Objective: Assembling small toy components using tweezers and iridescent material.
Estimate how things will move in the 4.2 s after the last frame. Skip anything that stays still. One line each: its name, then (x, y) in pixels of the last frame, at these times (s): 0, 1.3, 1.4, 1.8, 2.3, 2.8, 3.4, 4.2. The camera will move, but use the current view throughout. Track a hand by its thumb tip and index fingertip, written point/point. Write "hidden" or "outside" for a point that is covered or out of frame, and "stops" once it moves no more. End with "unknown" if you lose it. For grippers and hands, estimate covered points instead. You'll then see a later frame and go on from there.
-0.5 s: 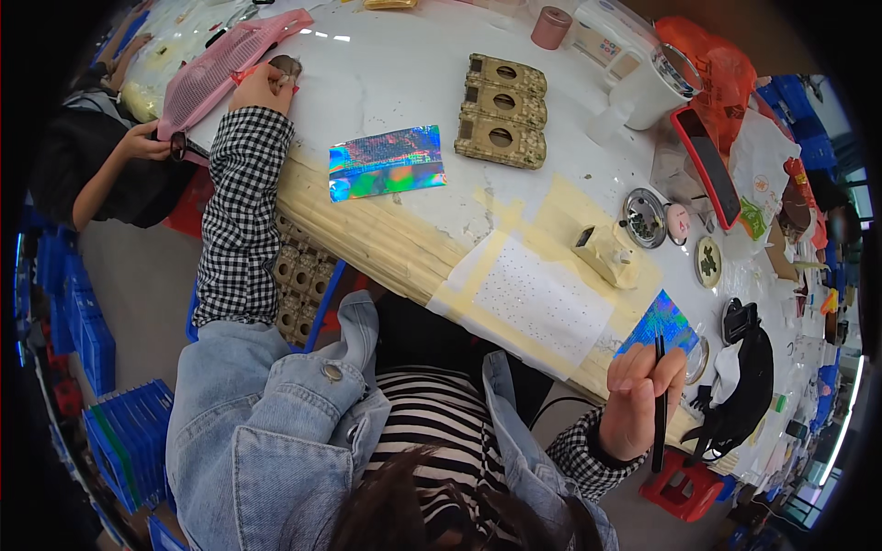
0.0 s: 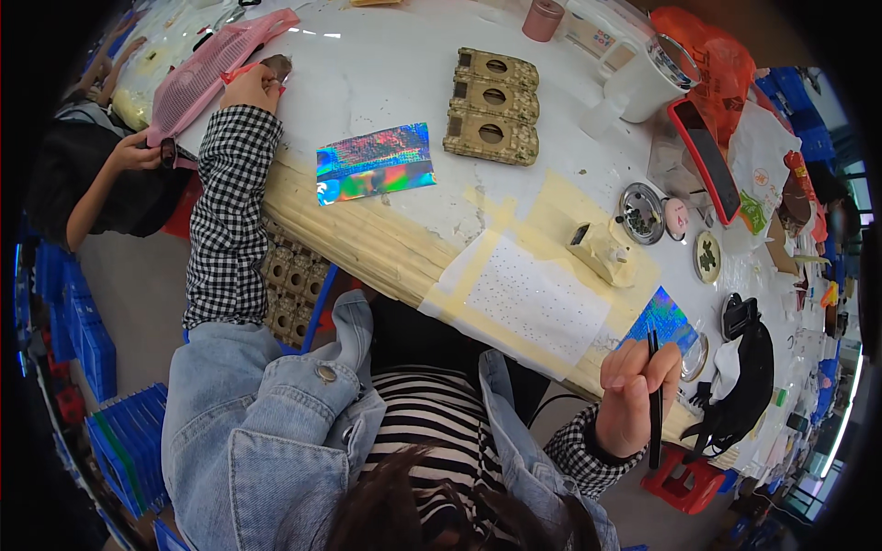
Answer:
black tweezers: (655, 401) (550, 354) (549, 356) (539, 359) (552, 362) (563, 369) (552, 368) (578, 361)
small tan nut in shell: hidden (506, 287) (507, 286) (512, 289) (519, 292) (522, 282) (521, 277) (513, 331)
left hand: (274, 84)/(266, 77) (487, 298)/(504, 275) (488, 297)/(506, 275) (494, 295)/(501, 283) (494, 286)/(503, 281) (495, 268)/(516, 263) (495, 258)/(516, 256) (492, 312)/(500, 310)
right hand: (635, 379)/(650, 381) (515, 299)/(527, 275) (516, 299)/(528, 274) (521, 311)/(524, 278) (529, 308)/(538, 285) (537, 313)/(550, 291) (527, 309)/(541, 280) (519, 335)/(523, 316)

